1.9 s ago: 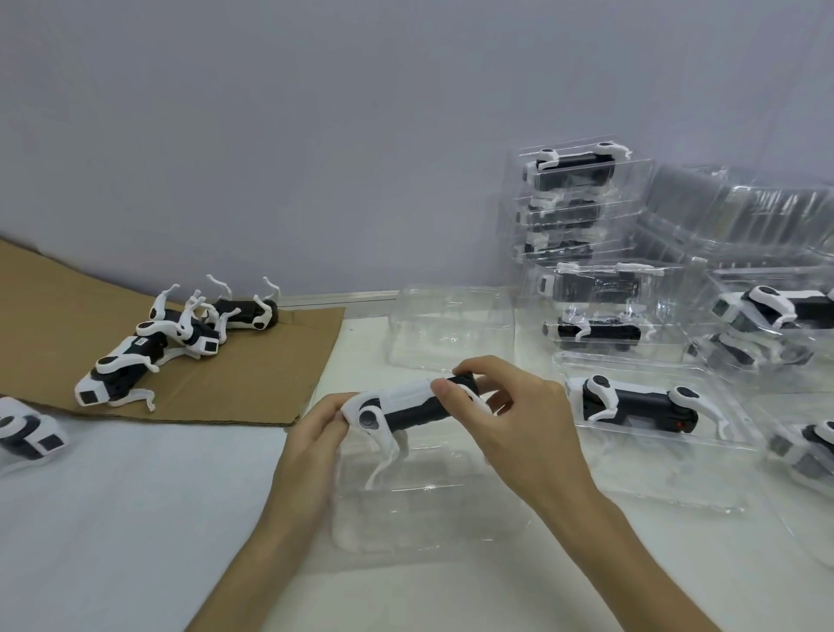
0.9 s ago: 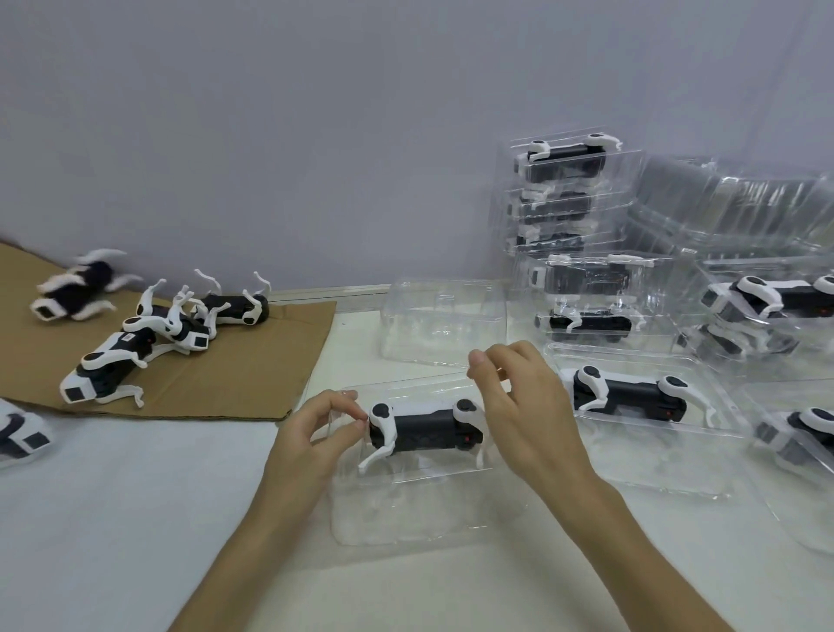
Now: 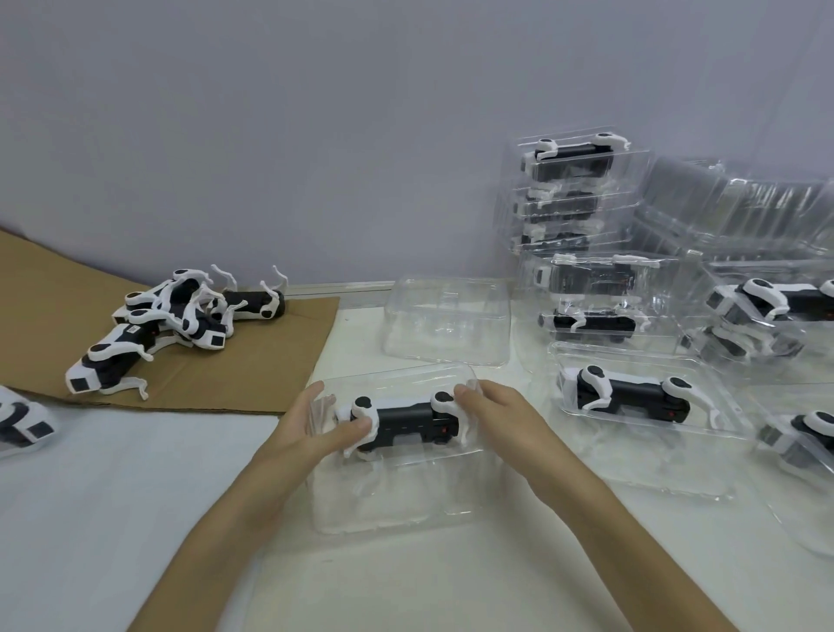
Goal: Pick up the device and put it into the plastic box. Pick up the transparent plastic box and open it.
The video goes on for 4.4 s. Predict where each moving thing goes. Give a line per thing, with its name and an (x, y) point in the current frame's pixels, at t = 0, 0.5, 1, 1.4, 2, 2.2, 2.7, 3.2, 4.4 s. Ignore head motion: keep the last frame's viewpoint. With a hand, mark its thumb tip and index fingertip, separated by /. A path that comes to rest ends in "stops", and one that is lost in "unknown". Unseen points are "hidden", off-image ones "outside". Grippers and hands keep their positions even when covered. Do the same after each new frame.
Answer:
black and white robot dog: (401, 422) (393, 394) (392, 382) (393, 385) (413, 398) (412, 396) (495, 251) (593, 228) (597, 227)
transparent plastic box: (397, 450) (396, 411) (395, 401) (395, 401) (410, 423) (409, 422) (482, 264) (596, 242) (605, 239)
transparent plastic box: (447, 321) (447, 321) (447, 321) (447, 321) (447, 321) (447, 321) (447, 321) (447, 321) (351, 337)
left hand: (367, 420)/(338, 365) (366, 427)/(350, 370) (363, 422)/(311, 333) (360, 416)/(322, 360) (354, 411)/(349, 363) (338, 399)/(349, 361) (262, 387)/(291, 371) (274, 393)/(308, 386) (342, 389)/(351, 379)
right hand: (456, 384)/(456, 413) (441, 384)/(460, 323) (441, 383)/(464, 326) (436, 379)/(471, 337) (397, 440)/(403, 372) (404, 435)/(394, 405) (502, 269)/(502, 252) (606, 237)/(602, 204) (378, 399)/(381, 376)

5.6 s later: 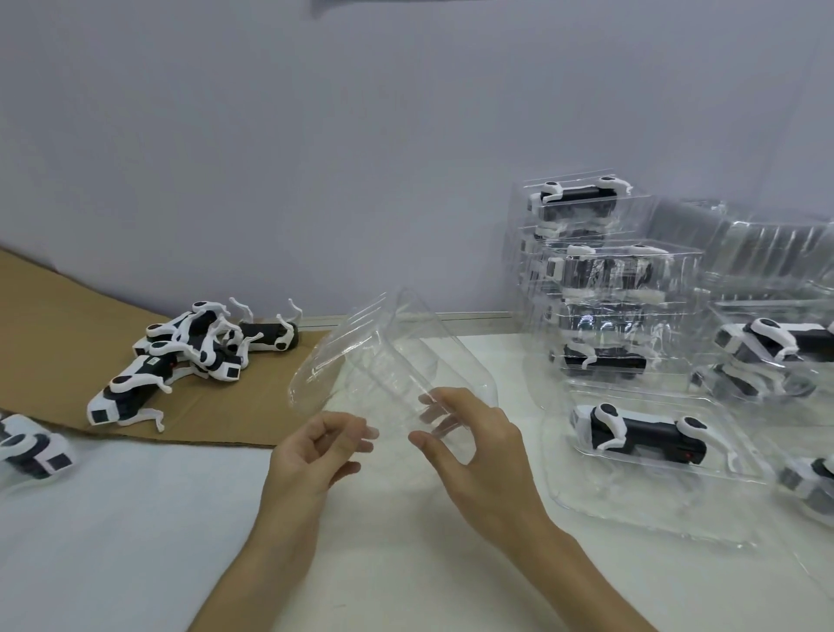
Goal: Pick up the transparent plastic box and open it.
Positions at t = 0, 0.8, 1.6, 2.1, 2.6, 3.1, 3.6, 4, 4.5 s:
transparent plastic box: (371, 367) (304, 443) (303, 449) (367, 444) (415, 444) (397, 483) (412, 462) (427, 455) (427, 455)
transparent plastic box: (420, 358) (447, 345) (435, 335) stops
left hand: (360, 426)/(365, 431) (258, 462)/(245, 458) (239, 465)/(240, 443) (306, 464)/(310, 445) (326, 407)/(331, 417) (331, 453)/(335, 413) (303, 414)/(316, 405) (291, 340)/(294, 331) (313, 327)/(319, 324)
right hand: (410, 435)/(419, 402) (456, 402)/(453, 367) (433, 464)/(411, 437) (419, 429)/(414, 409) (472, 414)/(482, 379) (465, 404)/(470, 373) (467, 407)/(455, 392) (492, 406)/(473, 400) (504, 395)/(484, 394)

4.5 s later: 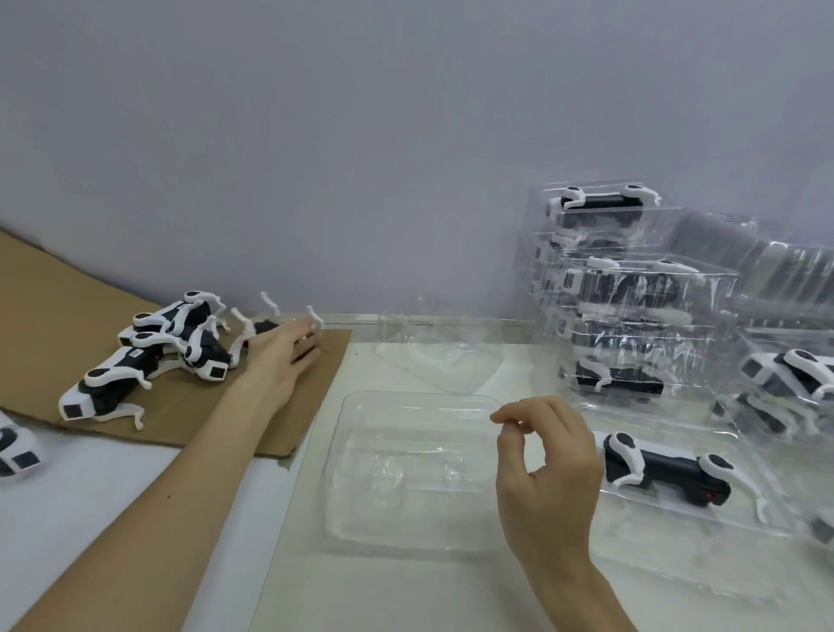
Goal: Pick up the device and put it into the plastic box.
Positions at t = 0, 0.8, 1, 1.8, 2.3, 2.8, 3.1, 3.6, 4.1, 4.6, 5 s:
transparent plastic box: (417, 472) (417, 472) (417, 472) (424, 499) (425, 490) (425, 490) (423, 485) (415, 448) (401, 438) (397, 433) (399, 440)
black and white robot dog: (276, 335) (493, 355) (510, 363) (444, 414) (430, 451) (428, 453) (423, 447) (416, 422) (401, 419) stops
left hand: (310, 328)/(316, 324) (470, 397)/(520, 408) (468, 429)/(514, 455) (355, 441)/(364, 410) (347, 442)/(360, 410) (350, 447)/(368, 417) (366, 452)/(370, 403) (343, 435)/(336, 374) (358, 420)/(355, 406) (360, 416)/(348, 420) (355, 416)/(345, 402)
right hand: (515, 425)/(492, 421) (539, 389)/(544, 348) (511, 394)/(527, 358) (463, 441)/(464, 395) (446, 461)/(448, 432) (453, 465)/(447, 423) (487, 436)/(476, 386) (478, 403)/(472, 400) (450, 437)/(483, 367) (450, 435)/(494, 367) (449, 452)/(482, 372)

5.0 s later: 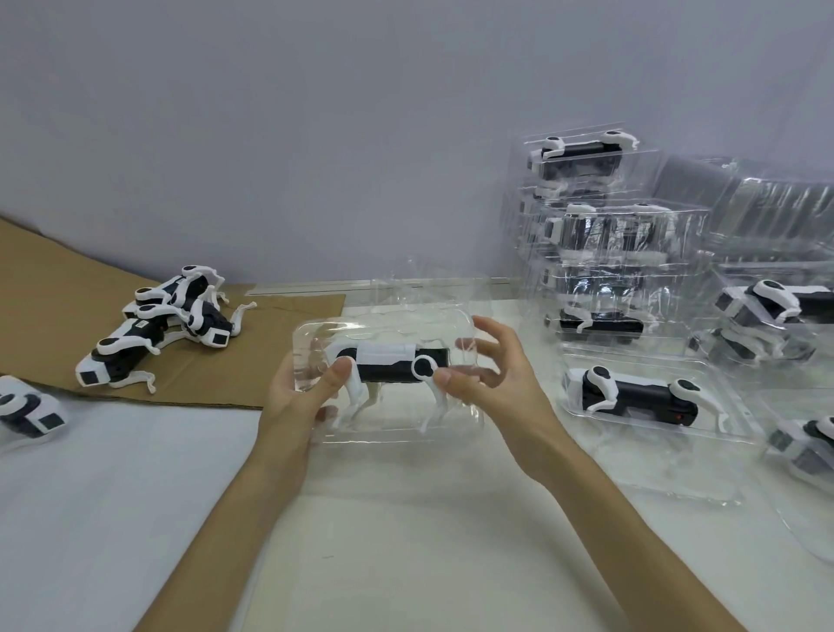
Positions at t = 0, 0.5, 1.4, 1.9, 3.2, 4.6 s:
transparent plastic box: (388, 375) (397, 377) (413, 389) (408, 412) (411, 399) (428, 344)
black and white robot dog: (388, 364) (394, 363) (413, 376) (410, 389) (411, 375) (427, 332)
left hand: (347, 357)/(340, 351) (372, 399)/(351, 355) (370, 374)/(357, 365) (364, 371)/(373, 346) (296, 358)/(327, 339) (321, 363)/(342, 349)
right hand: (433, 381)/(464, 314) (435, 377)/(472, 317) (451, 363)/(471, 345) (464, 373)/(448, 340) (421, 410)/(415, 406) (438, 364)/(429, 364)

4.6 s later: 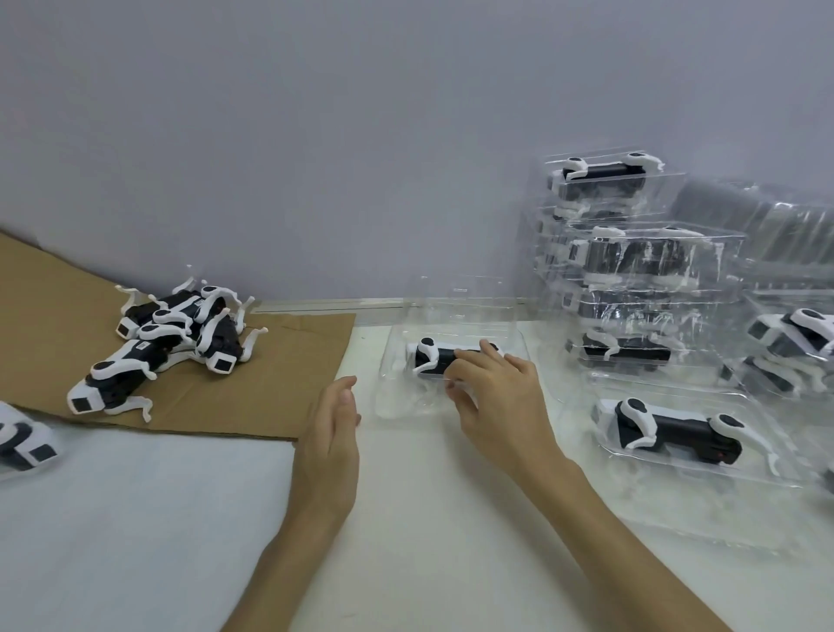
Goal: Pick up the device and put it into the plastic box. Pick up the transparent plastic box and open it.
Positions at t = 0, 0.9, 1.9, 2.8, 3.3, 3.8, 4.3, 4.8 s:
transparent plastic box: (452, 371) (460, 307) (418, 299) (471, 306) stops
black and white robot dog: (451, 358) (482, 305) (425, 284) (475, 292) stops
transparent plastic box: (453, 310) (420, 306) (408, 379) (419, 419) (420, 424) (398, 439) (420, 404) (431, 417)
left hand: (340, 391)/(362, 376) (426, 303)/(446, 323) (387, 402)/(387, 380) (360, 394)/(371, 395) (359, 384)/(344, 352) (268, 378)/(296, 370) (354, 390)/(357, 364) (233, 371)/(210, 348)
right hand: (462, 392)/(452, 392) (486, 355)/(472, 348) (450, 324)/(448, 318) (482, 313)/(486, 307) (450, 417)/(494, 357) (481, 411)/(528, 357) (463, 423)/(472, 383) (476, 415)/(469, 432)

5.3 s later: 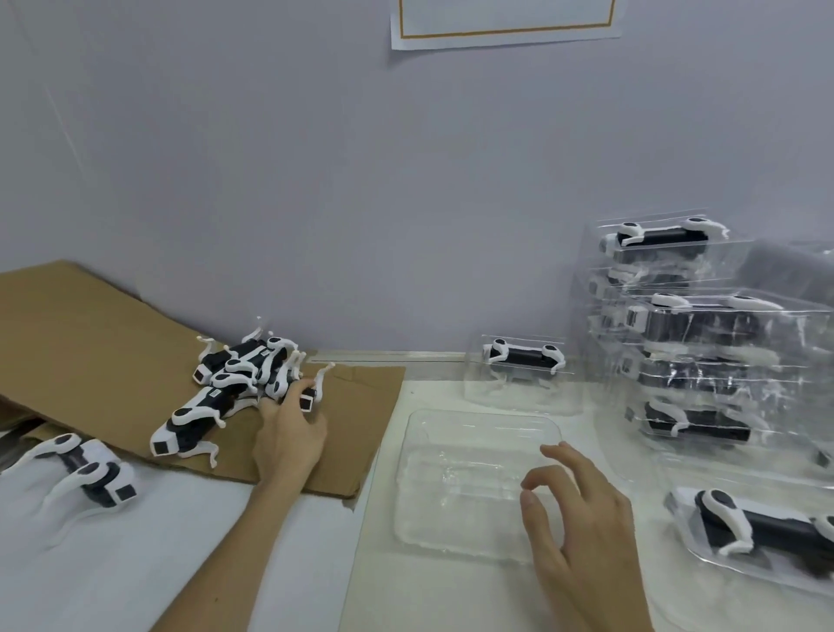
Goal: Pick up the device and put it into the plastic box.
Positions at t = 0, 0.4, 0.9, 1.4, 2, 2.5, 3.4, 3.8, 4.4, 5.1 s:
transparent plastic box: (477, 485) (477, 485) (477, 485) (477, 485) (494, 512) (510, 558) (506, 544) (500, 539) (489, 522) (490, 503)
black and white robot dog: (297, 388) (380, 365) (496, 456) (583, 407) (606, 409) (549, 448) (514, 496) (508, 498) (496, 484) (494, 484)
left hand: (316, 410)/(311, 382) (393, 368)/(372, 347) (422, 405)/(457, 431) (416, 465)/(425, 448) (428, 494)/(429, 439) (439, 498)/(456, 453) (435, 497)/(461, 460) (433, 490)/(456, 460) (425, 481)/(442, 457) (463, 466)/(432, 426)
right hand: (529, 494)/(519, 495) (524, 497)/(542, 434) (526, 496)/(553, 419) (554, 472)/(608, 433) (652, 455)/(615, 430) (589, 475)/(572, 438) (555, 490)/(533, 470) (552, 477)/(550, 445) (552, 462)/(545, 449) (547, 462)/(567, 416)

